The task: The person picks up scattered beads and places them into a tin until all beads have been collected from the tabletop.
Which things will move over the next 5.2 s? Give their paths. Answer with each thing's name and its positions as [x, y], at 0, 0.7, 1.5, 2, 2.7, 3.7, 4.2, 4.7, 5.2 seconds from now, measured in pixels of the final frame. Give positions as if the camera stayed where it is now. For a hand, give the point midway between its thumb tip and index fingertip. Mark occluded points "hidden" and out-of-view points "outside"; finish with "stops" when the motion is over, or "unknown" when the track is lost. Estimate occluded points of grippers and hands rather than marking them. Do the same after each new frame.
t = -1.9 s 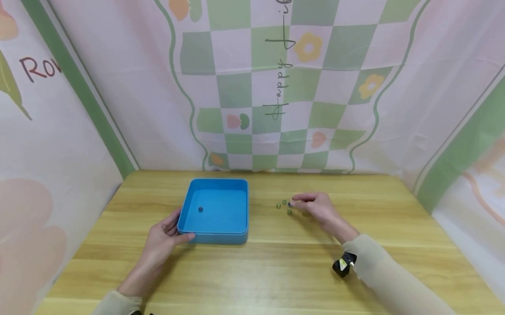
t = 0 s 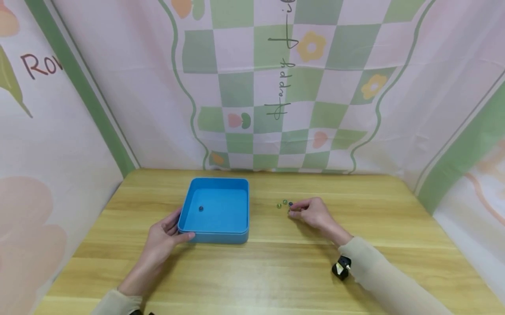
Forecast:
green glass bead: [290, 212] [290, 212] [284, 208] [277, 202] [267, 196] [246, 191] [236, 191] [226, 191] [219, 193]
right hand: [300, 212] [301, 213] [295, 210] [288, 203] [278, 197] [257, 193] [248, 191] [237, 191] [230, 193]

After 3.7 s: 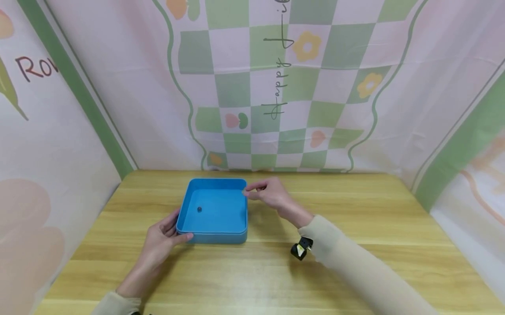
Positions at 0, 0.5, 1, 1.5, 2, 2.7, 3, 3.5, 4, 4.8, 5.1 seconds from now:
green glass bead: [244, 191] [233, 191] [220, 193] [214, 193] [210, 194] [207, 195] [205, 193] [204, 197] stops
right hand: [255, 193] [246, 191] [235, 191] [228, 194] [224, 195] [221, 196] stops

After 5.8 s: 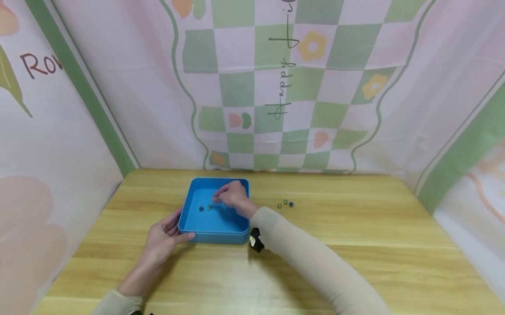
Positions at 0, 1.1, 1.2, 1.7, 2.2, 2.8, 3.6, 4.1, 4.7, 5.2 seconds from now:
right hand: [224, 197] [253, 182] [256, 182] [271, 186] [287, 190] [301, 196] [302, 202] stops

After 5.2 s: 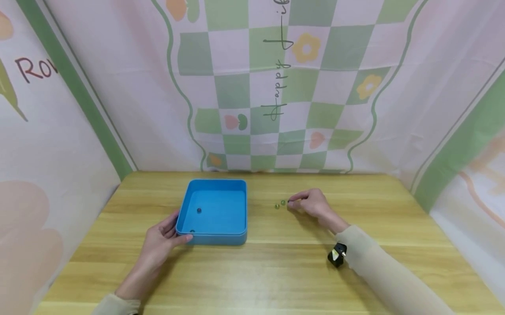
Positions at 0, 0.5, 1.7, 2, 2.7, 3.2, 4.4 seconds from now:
dark blue glass bead: [289, 201] [289, 200] [282, 195] [277, 193] [264, 192] [257, 191] [240, 189]
right hand: [300, 202] [300, 201] [293, 196] [288, 193] [276, 192] [268, 191] [250, 190]

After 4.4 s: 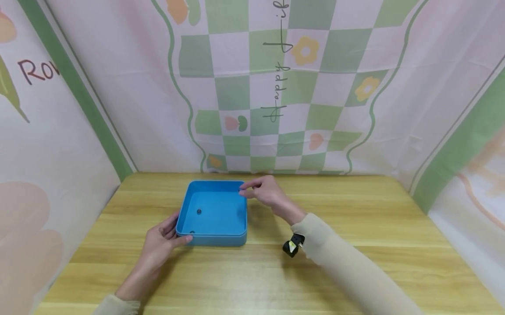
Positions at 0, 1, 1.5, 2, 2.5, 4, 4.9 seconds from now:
dark blue glass bead: [240, 190] [224, 189] [218, 191] [212, 195] [210, 197] [208, 200] [207, 202]
right hand: [250, 191] [235, 190] [230, 192] [224, 196] [222, 198] [219, 199] [219, 202]

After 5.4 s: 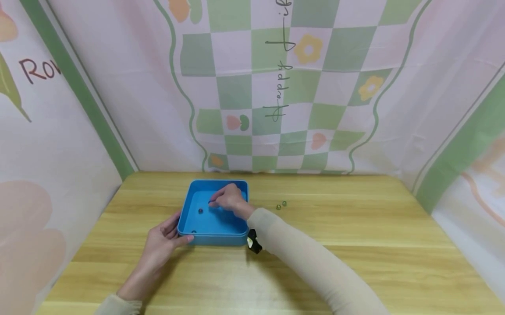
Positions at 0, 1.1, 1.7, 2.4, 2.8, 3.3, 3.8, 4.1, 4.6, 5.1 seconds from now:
dark blue glass bead: [209, 203] [206, 219] stops
right hand: [221, 201] [242, 185] [285, 191] [295, 200] [293, 203] [294, 204] [294, 204] [294, 203] [293, 200] [288, 199]

